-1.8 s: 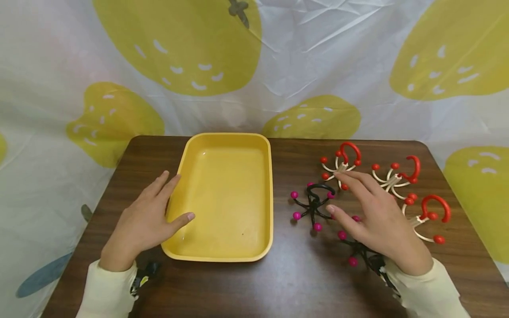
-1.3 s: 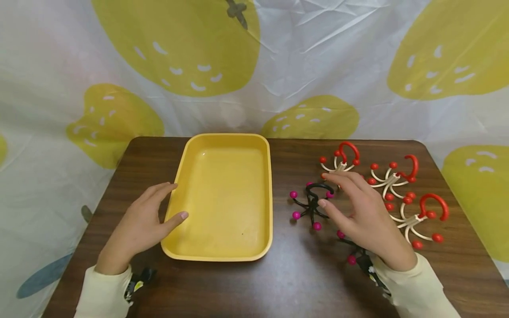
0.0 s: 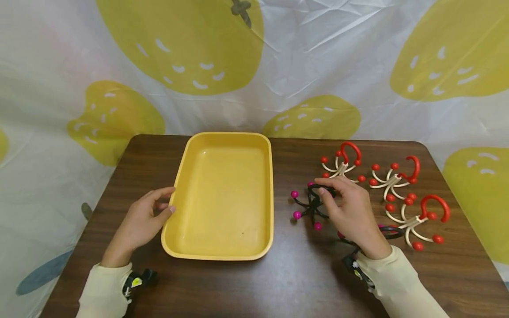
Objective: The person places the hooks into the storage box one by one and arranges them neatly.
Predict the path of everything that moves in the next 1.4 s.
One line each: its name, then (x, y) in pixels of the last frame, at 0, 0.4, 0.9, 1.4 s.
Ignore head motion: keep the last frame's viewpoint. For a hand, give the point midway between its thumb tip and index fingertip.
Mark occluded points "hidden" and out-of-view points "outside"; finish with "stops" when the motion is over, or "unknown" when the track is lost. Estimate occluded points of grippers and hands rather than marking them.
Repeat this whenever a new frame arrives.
black hook with pink ball tips: (313, 204) (313, 205) (316, 201) (315, 193)
right hand: (317, 183) (318, 182) (322, 175) (323, 167)

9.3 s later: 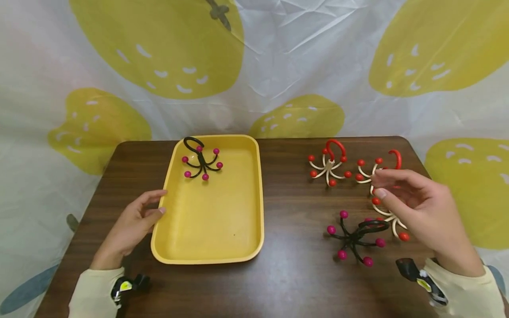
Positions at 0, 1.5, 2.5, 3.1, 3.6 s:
black hook with pink ball tips: (355, 237) (354, 236) (351, 221) (338, 206) (317, 187)
right hand: (371, 183) (373, 215) (367, 200) (352, 181) (329, 162)

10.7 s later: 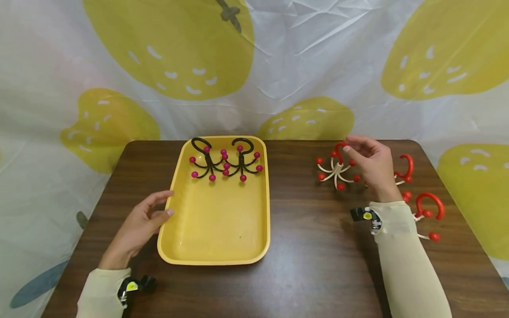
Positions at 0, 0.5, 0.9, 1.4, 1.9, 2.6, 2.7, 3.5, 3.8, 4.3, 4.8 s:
cream and red hook with red ball tips: (338, 169) (338, 169) (339, 169) (339, 167) (337, 165) (327, 165) (324, 164) (301, 170) (287, 171) (263, 172) (242, 175)
right hand: (342, 144) (342, 146) (342, 146) (344, 143) (344, 139) (336, 137) (333, 137) (304, 142) (289, 143) (261, 141) (238, 146)

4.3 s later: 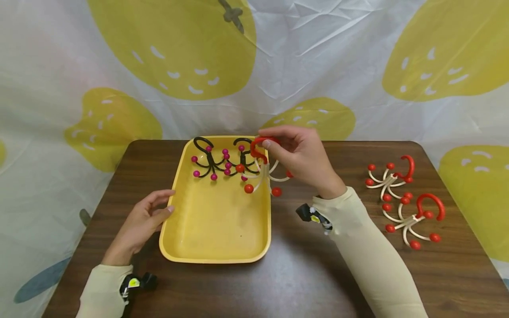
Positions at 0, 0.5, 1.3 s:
cream and red hook with red ball tips: (265, 170) (244, 173) (215, 183)
right hand: (263, 141) (240, 145) (206, 157)

